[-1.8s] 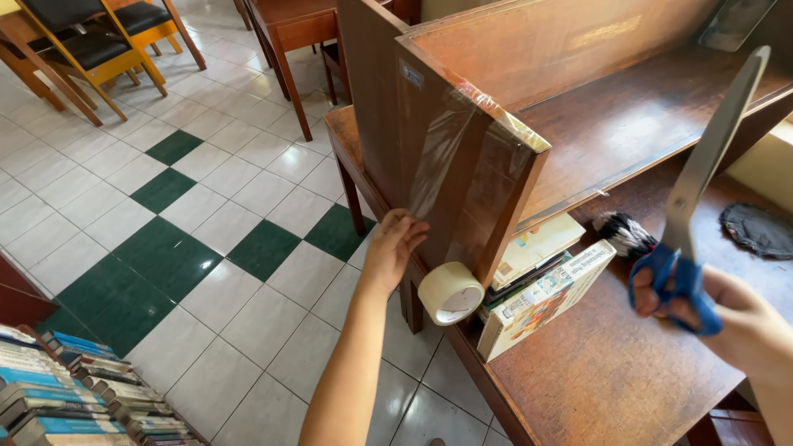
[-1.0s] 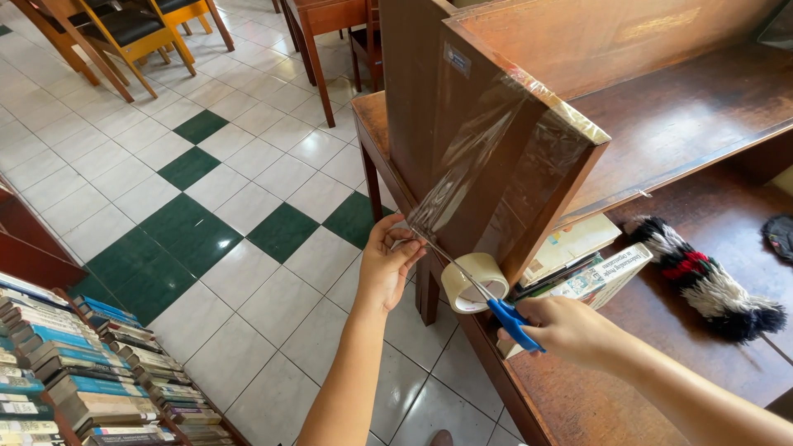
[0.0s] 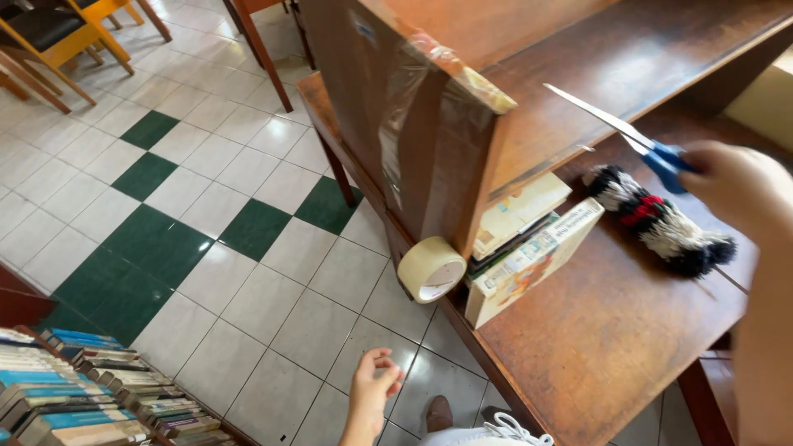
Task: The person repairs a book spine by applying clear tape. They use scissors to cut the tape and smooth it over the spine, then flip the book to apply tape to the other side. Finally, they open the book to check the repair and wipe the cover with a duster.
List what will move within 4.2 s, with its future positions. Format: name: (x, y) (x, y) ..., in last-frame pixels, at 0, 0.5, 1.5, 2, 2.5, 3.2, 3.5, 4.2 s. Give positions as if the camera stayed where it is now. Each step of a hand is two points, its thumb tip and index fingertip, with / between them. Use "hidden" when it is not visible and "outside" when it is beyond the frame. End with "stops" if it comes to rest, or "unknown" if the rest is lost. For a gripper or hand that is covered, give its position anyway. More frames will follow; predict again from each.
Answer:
blue-handled scissors: (633, 136) (561, 103) (561, 103) (561, 103) hidden hidden hidden hidden
white hardcover book "Understanding People in Organizations": (534, 263) (534, 263) (560, 261) (597, 273) (591, 269) stops
small piece of clear tape: (396, 363) (522, 346) (505, 318) (573, 351) (565, 339) stops
left hand: (394, 369)/(390, 353) (521, 358)/(507, 332) (518, 317)/(499, 312) (554, 343)/(551, 339) (561, 325)/(556, 336) (554, 322)/(558, 343) (555, 323)/(561, 333) (560, 327)/(561, 337)
right hand: (686, 178)/(680, 186) (565, 224)/(557, 220) (534, 289)/(536, 292) (574, 337)/(579, 336) (565, 341)/(567, 338) (564, 339)/(561, 328) (571, 343)/(568, 310) (570, 346)/(567, 348)

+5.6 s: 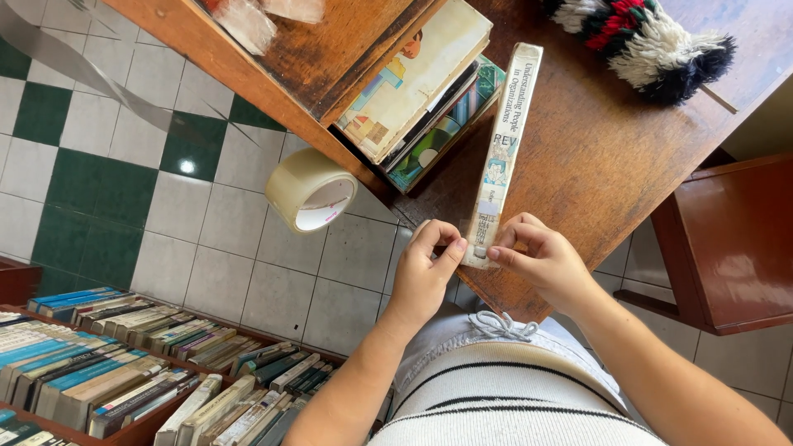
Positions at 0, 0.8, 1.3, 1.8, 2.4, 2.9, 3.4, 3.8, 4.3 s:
left hand: (463, 237)/(459, 244) (464, 239)/(460, 246) (463, 240)/(460, 245) (462, 241)/(461, 245) (460, 241)/(461, 245) (464, 243)/(448, 235) (464, 226)/(463, 231) (458, 224)/(460, 235) (461, 224)/(451, 225)
right hand: (490, 251)/(502, 260) (488, 253)/(503, 262) (487, 254)/(502, 263) (487, 255)/(496, 263) (487, 261)/(492, 264) (484, 260)/(507, 256) (475, 263)/(487, 247) (490, 237)/(491, 242) (486, 234)/(493, 245)

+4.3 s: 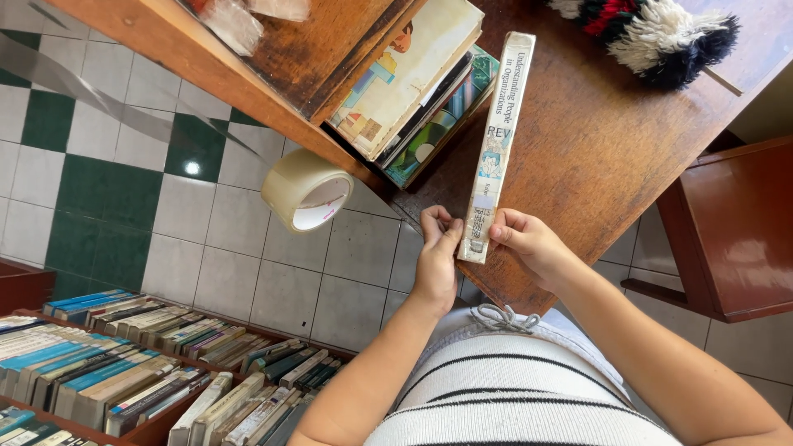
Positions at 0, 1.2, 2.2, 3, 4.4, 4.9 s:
white hardcover book "Understanding People in Organizations": (496, 146) (488, 159) (448, 209) (450, 211) (432, 168) (432, 168)
long strip of clear tape: (77, 84) (77, 84) hidden hidden hidden (32, 6)
left hand: (459, 218)/(450, 219) (462, 267)/(444, 228) (379, 251)/(363, 228) (380, 252)/(366, 226) (325, 262)/(303, 254) (153, 145)/(186, 111)
right hand: (486, 227)/(494, 238) (529, 138)/(546, 113) (542, 181)/(546, 142) (534, 187)/(533, 146) outside outside

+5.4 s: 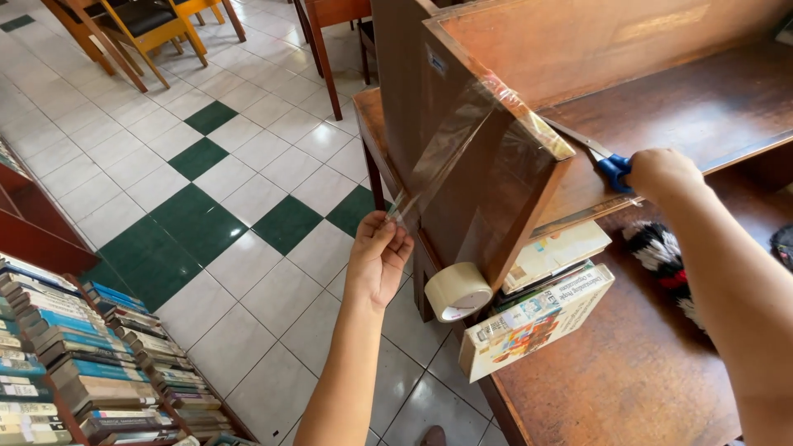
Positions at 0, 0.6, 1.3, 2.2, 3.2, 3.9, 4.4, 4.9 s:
blue-handled scissors: (596, 154) (560, 349) (518, 326) (629, 169) (629, 169) hidden hidden hidden
white hardcover book "Understanding People in Organizations": (537, 322) (537, 322) (537, 322) (537, 322) (558, 363) outside outside outside
small piece of clear tape: hidden hidden (370, 252) (565, 358) (681, 422) outside outside outside
left hand: (394, 225)/(382, 218) (374, 233)/(354, 216) (366, 261)/(353, 239) (553, 364)/(560, 325) (556, 392)/(563, 346) outside outside outside
right hand: (633, 179)/(642, 189) (606, 406)/(582, 396) (547, 347)/(537, 350) (564, 345)/(554, 313) (708, 429)/(704, 412) outside outside outside

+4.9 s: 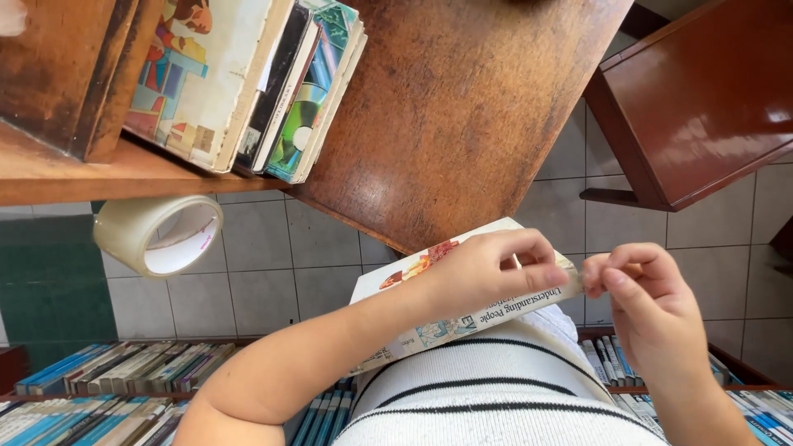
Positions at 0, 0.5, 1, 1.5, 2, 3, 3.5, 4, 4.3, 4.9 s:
white hardcover book "Understanding People in Organizations": (458, 295) (457, 283) (454, 286) (453, 286) (455, 285) (457, 289) (452, 285) (452, 284) (451, 284) (423, 223)
small piece of clear tape: (580, 275) (573, 266) (553, 253) (550, 253) (552, 254) (540, 257) (542, 258) (543, 263) (540, 254) hidden
left hand: (564, 276)/(545, 281) (549, 271)/(529, 286) (539, 264)/(506, 280) (537, 262)/(502, 276) (534, 265)/(507, 280) (535, 263)/(492, 271) (532, 270)/(518, 270) (536, 305)/(518, 271) (526, 287)/(513, 261) (452, 188)/(432, 151)
right hand: (611, 275)/(611, 271) (593, 261)/(597, 265) (569, 259)/(581, 270) (567, 260)/(578, 269) (566, 261)/(576, 271) (562, 260)/(549, 253) (564, 259)/(550, 255) (545, 300)/(529, 259) (560, 268)/(533, 247) (527, 138)/(514, 113)

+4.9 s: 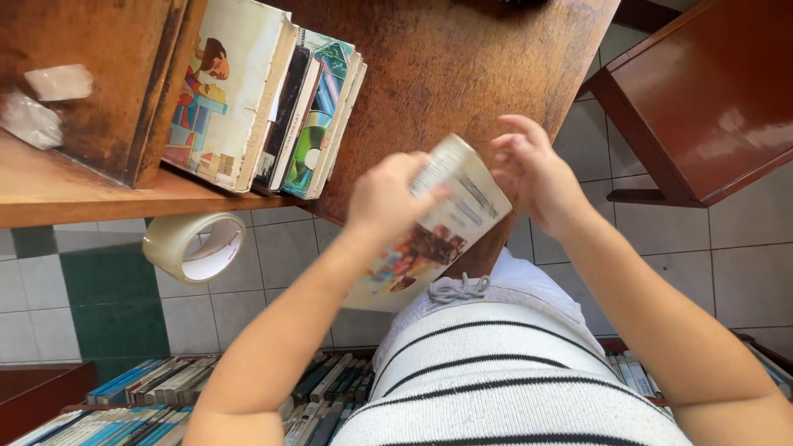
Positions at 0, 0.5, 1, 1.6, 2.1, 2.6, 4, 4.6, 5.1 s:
white hardcover book "Understanding People in Organizations": (424, 227) (458, 168) (476, 166) (479, 161) (470, 167) (418, 198) (456, 170) (466, 170) (417, 206)
left hand: (446, 192)/(428, 160) (396, 163)/(377, 162) (407, 181)/(384, 155) (409, 179)/(384, 143) (413, 186)/(390, 153) (338, 225)/(358, 210) (368, 242)/(364, 218) (365, 233)/(361, 211) (354, 215)/(356, 206)
right hand: (513, 142)/(501, 120) (532, 202)/(543, 177) (566, 198)/(568, 174) (581, 199)/(578, 177) (550, 239)/(547, 210) (529, 203)/(530, 173) (624, 166)/(615, 156) (643, 150)/(630, 147) (499, 229)/(475, 210)

